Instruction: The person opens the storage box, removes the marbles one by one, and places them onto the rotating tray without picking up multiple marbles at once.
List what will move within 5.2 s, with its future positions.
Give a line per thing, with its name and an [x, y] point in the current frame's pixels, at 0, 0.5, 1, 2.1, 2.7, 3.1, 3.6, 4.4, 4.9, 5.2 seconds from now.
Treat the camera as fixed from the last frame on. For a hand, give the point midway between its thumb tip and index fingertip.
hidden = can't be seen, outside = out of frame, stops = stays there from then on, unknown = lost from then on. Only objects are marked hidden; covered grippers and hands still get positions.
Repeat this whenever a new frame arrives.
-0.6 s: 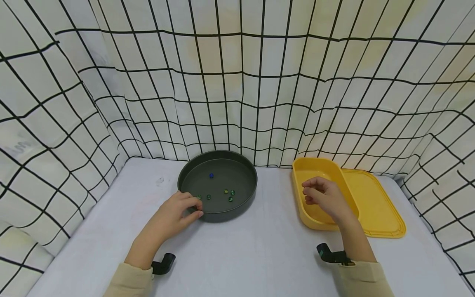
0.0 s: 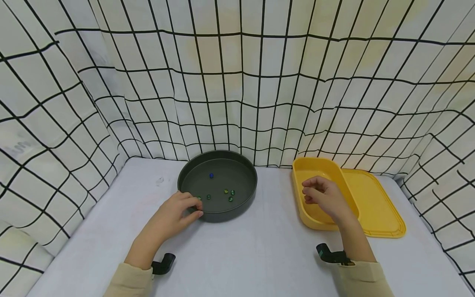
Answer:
green glass marble: hidden hidden [297, 191] [245, 192] [211, 199] hidden hidden hidden hidden hidden
right hand: [293, 187] [292, 187] [288, 187] [241, 186] [207, 197] [204, 206] [205, 205] [274, 182] [292, 185] [297, 187]

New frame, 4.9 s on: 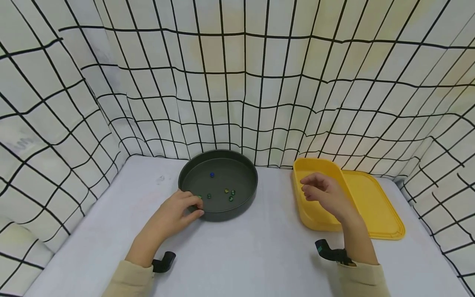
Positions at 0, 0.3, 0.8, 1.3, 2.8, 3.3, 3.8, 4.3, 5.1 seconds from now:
green glass marble: hidden hidden hidden hidden hidden hidden [300, 191] [281, 186] [236, 192]
right hand: [293, 185] [297, 187] [299, 194] [296, 201] [294, 209] [295, 198] [290, 188] [271, 184] [228, 191]

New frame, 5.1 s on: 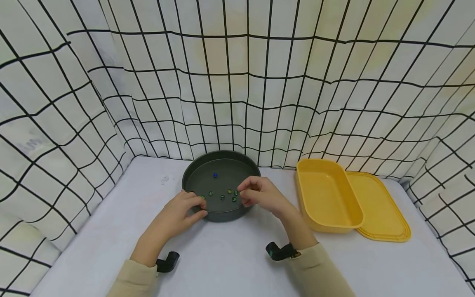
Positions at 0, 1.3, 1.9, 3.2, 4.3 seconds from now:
green glass marble: [239, 192] hidden [200, 189] stops
right hand: [231, 191] [215, 203] [230, 202] [296, 197] [304, 217]

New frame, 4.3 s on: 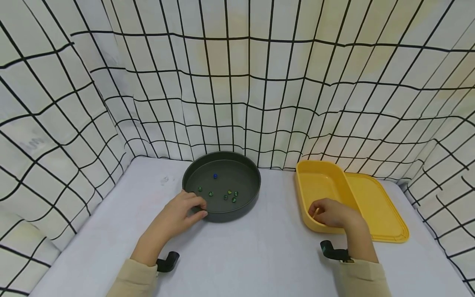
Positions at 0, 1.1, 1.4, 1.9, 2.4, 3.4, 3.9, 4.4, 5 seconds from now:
green glass marble: hidden hidden hidden hidden [300, 191] [294, 191] [289, 193] [284, 194] [275, 194]
right hand: [304, 218] [298, 210] [295, 199] [292, 191] [289, 190] [283, 191] [279, 192] [274, 195] [265, 194]

